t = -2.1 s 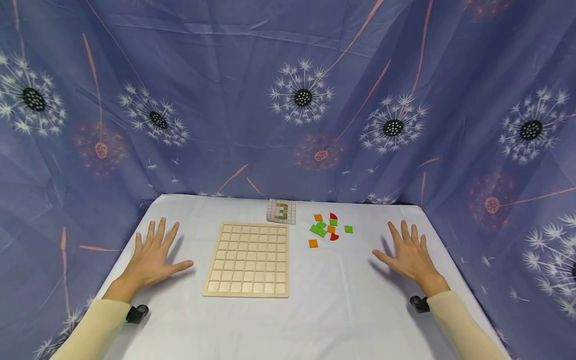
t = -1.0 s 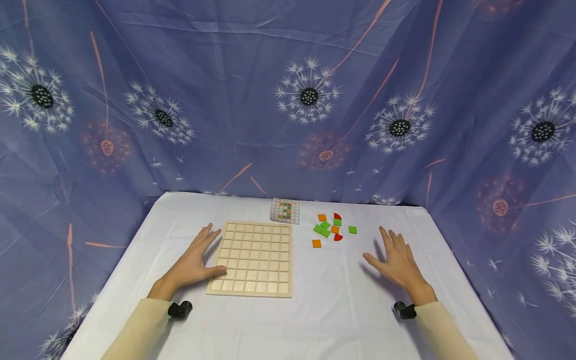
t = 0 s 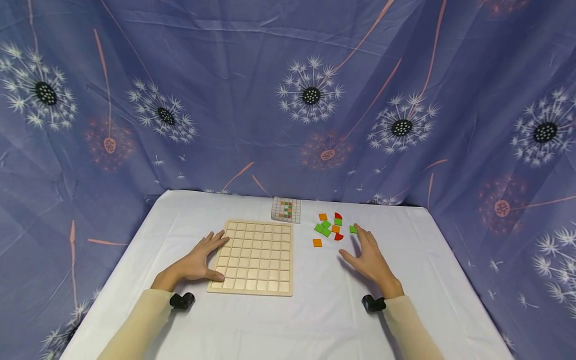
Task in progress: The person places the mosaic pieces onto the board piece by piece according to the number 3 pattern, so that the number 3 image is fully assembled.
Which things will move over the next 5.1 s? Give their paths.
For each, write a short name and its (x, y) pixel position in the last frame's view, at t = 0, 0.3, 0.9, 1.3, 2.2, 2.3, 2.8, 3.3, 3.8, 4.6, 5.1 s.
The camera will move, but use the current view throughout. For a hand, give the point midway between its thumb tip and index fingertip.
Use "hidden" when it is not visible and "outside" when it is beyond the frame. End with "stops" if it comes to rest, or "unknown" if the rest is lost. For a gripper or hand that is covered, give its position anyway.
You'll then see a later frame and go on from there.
right hand: (349, 239) (346, 237) (344, 236) (342, 235) (343, 236) (342, 237) (340, 238) (339, 238) (339, 238) stops

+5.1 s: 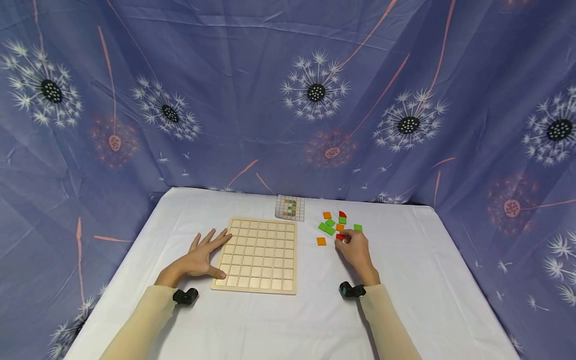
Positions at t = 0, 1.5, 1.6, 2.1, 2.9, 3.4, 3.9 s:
red quarter-circle mosaic tile: (339, 237) (310, 233) (308, 233) (301, 233) (289, 232) (284, 233) (278, 235)
right hand: (339, 239) (309, 235) (306, 235) (299, 234) (287, 233) (281, 233) (276, 235)

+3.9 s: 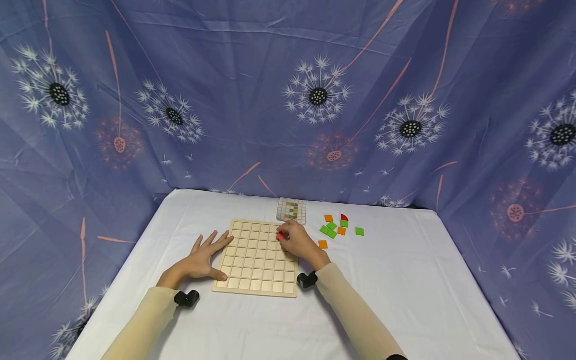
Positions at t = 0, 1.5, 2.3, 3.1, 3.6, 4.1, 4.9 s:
right hand: (278, 238) (270, 239) (271, 239) (295, 236) (328, 233) (356, 230) (362, 233)

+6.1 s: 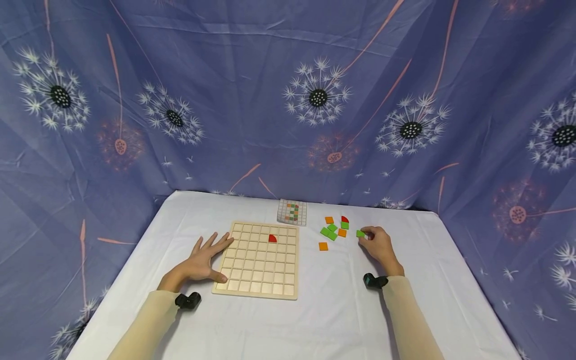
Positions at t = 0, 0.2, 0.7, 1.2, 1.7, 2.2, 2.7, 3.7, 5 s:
green square mosaic tile: (360, 234) (360, 234) (360, 234) (360, 235) (359, 234) (344, 233) (330, 233) (305, 238) (282, 241)
right hand: (363, 237) (364, 237) (363, 237) (363, 238) (362, 236) (347, 234) (330, 235) (305, 241) (280, 244)

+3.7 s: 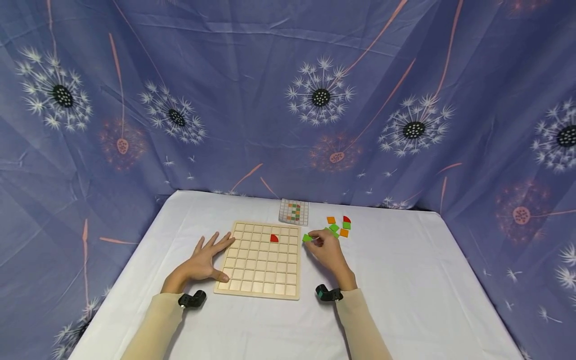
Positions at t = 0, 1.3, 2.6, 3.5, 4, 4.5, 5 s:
green square mosaic tile: (307, 238) (284, 241) (265, 237) stops
right hand: (307, 241) (282, 244) (263, 238) stops

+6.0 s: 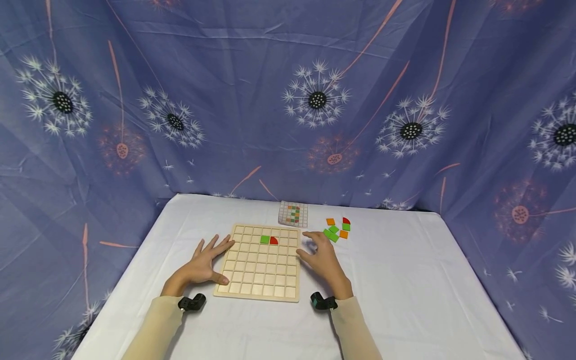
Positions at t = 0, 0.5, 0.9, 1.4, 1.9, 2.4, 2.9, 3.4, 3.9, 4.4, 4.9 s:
orange square mosaic tile: (325, 248) (325, 248) (325, 248) (325, 248) (325, 249) (324, 250) (323, 248) (313, 245) (302, 243) (288, 242) (278, 239)
right hand: (299, 244) (317, 244) (322, 246) (323, 250) (323, 250) (322, 252) (321, 251) (311, 248) (299, 246) (285, 245) (274, 242)

